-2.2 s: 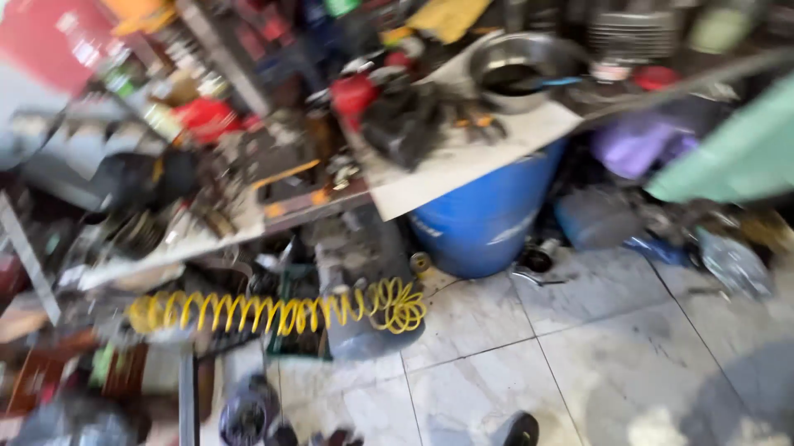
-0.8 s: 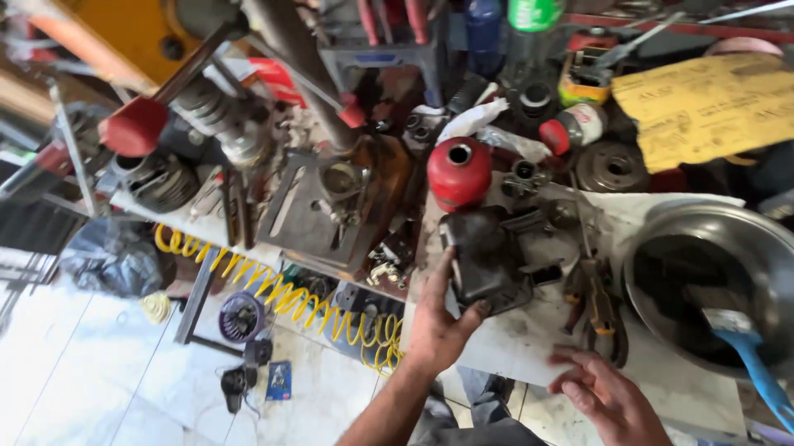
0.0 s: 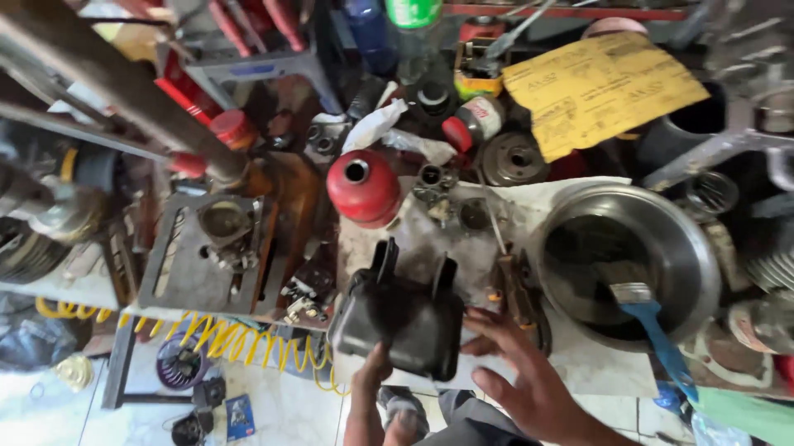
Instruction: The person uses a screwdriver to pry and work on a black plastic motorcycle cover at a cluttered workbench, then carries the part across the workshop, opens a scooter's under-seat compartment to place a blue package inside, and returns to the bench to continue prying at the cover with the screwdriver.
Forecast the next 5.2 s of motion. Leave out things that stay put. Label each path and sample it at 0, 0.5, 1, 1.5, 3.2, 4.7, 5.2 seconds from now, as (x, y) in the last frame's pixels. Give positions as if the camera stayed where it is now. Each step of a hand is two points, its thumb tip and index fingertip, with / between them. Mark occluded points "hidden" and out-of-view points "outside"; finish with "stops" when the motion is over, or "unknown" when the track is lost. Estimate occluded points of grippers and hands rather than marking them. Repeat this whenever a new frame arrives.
black baseball cap: (68, 167) hidden hidden hidden hidden (70, 167) outside
right hand: (478, 370)/(467, 323) (517, 425)/(514, 416) (743, 329)/(730, 318) (693, 347)/(681, 312) (495, 280)/(507, 196) unknown

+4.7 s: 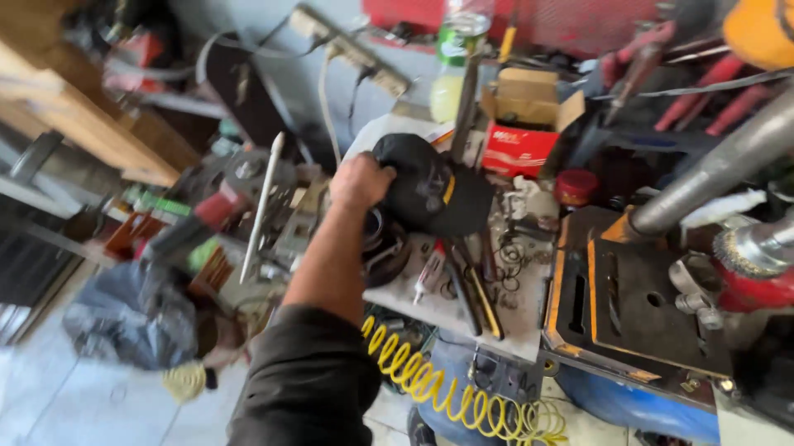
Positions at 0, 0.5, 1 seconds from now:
black baseball cap: (432, 186) (333, 23) (397, 168)
left hand: (395, 163)/(374, 158) outside (340, 177)/(343, 174)

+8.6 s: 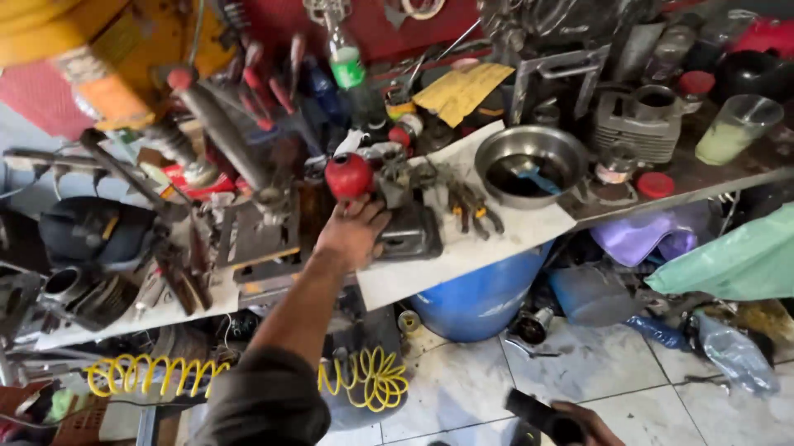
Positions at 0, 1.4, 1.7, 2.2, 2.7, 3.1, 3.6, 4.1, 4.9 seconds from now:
black plastic motorcycle cover: (402, 232) (412, 220) (412, 221) (414, 221) stops
black rubber intake tube: (543, 416) (434, 255) (434, 253) (432, 257) (426, 258) stops
dark-handled screwdriver: (458, 207) (458, 207) (458, 207) (458, 207) (458, 207) (458, 207) (458, 193) (490, 254) (469, 247)
left hand: (382, 244)/(388, 208) (398, 252)/(395, 211) (400, 252)/(395, 213) (407, 246)/(394, 213) (407, 252)/(397, 215) (407, 251)/(396, 216) (409, 252)/(396, 216) stops
right hand: (559, 426)/(556, 395) (433, 261)/(441, 257) (428, 268)/(449, 248) (428, 270)/(443, 250) (434, 271)/(433, 254) (464, 236)/(462, 221) (449, 208)/(448, 199) (494, 266)/(483, 238) (480, 262)/(459, 237)

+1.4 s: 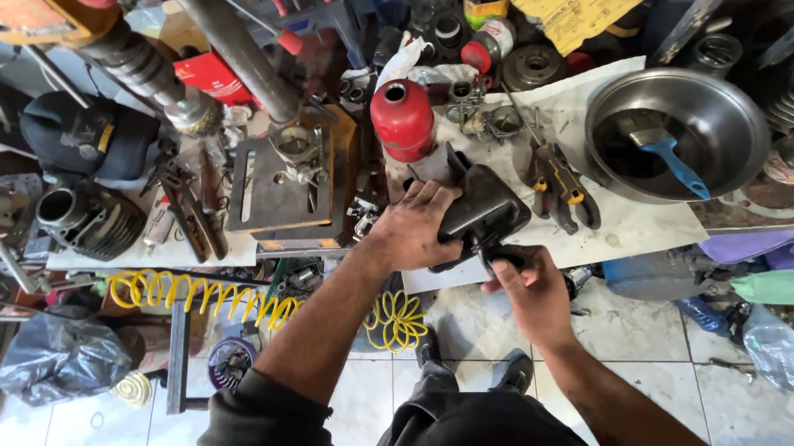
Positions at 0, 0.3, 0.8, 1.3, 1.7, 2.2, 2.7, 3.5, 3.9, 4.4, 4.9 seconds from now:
black rubber intake tube: (499, 255) (498, 252) (495, 254) (489, 261) (488, 262) (489, 261) (490, 264) (487, 266) (491, 259) stops
dark-handled screwdriver: (543, 186) (543, 186) (543, 186) (543, 186) (543, 186) (539, 163) (581, 277) (553, 263) (552, 265) (539, 244) (531, 241)
right hand: (498, 267)/(506, 256) (488, 271)/(520, 248) (487, 272)/(511, 248) (500, 287)/(502, 262) (539, 227)/(537, 204) (524, 184)/(523, 168) (584, 294)/(576, 254) (566, 287)/(542, 248) (559, 290)/(544, 251) (573, 273)/(530, 242) (554, 285)/(517, 236)

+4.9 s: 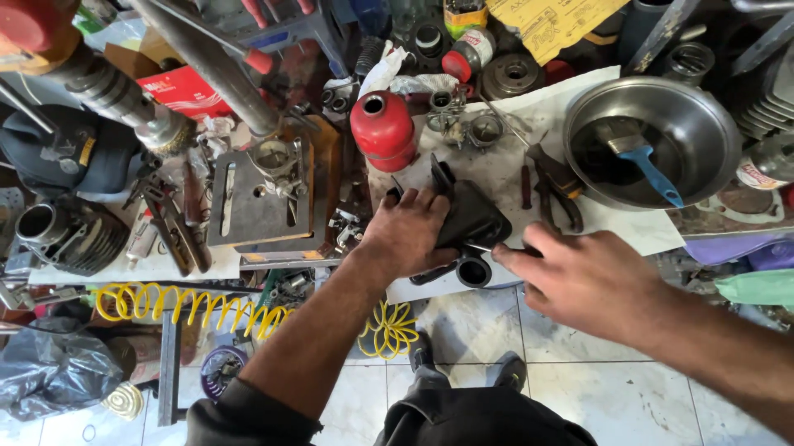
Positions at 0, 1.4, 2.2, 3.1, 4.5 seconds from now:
black plastic motorcycle cover: (466, 219) (447, 186) (441, 181) (443, 182) (450, 211)
black rubber intake tube: (473, 269) (456, 148) (448, 149) (449, 146) (445, 175)
dark-handled screwdriver: (509, 253) (467, 242) (455, 226) (459, 217) (464, 208)
left hand: (452, 262)/(440, 203) (445, 176)/(439, 157) (434, 171)/(432, 153) (438, 170)/(432, 152) (423, 195)/(423, 177)
right hand: (532, 297)/(495, 249) (472, 285)/(472, 238) (463, 277)/(459, 217) (462, 262)/(459, 207) (511, 241)/(481, 206)

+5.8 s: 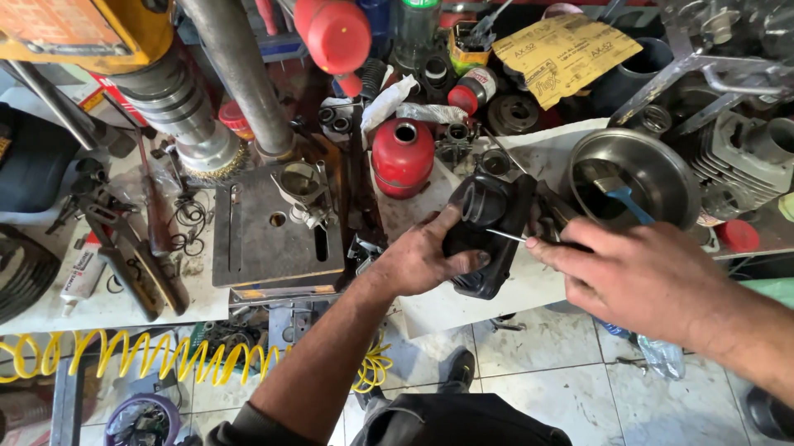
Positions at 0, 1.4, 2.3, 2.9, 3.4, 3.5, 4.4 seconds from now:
black plastic motorcycle cover: (489, 243) (491, 242) (504, 249) (500, 255) (504, 258) (504, 258) (501, 249)
black rubber intake tube: (484, 201) (491, 196) (502, 208) (505, 208) (507, 209) (507, 210) (498, 204)
dark-handled screwdriver: (533, 243) (539, 229) (584, 248) (566, 245) (575, 252) (566, 250) (541, 252)
left hand: (481, 263)/(471, 210) (484, 220)/(478, 198) (493, 237)/(481, 191) (494, 239)/(487, 195) (495, 237)/(486, 197) (495, 237)/(487, 201) (470, 231)/(476, 197)
right hand: (569, 286)/(531, 246) (583, 254)/(538, 228) (620, 279)/(579, 240) (600, 264)/(563, 233) (608, 275)/(569, 240) (604, 273)/(568, 241) (567, 290)/(534, 244)

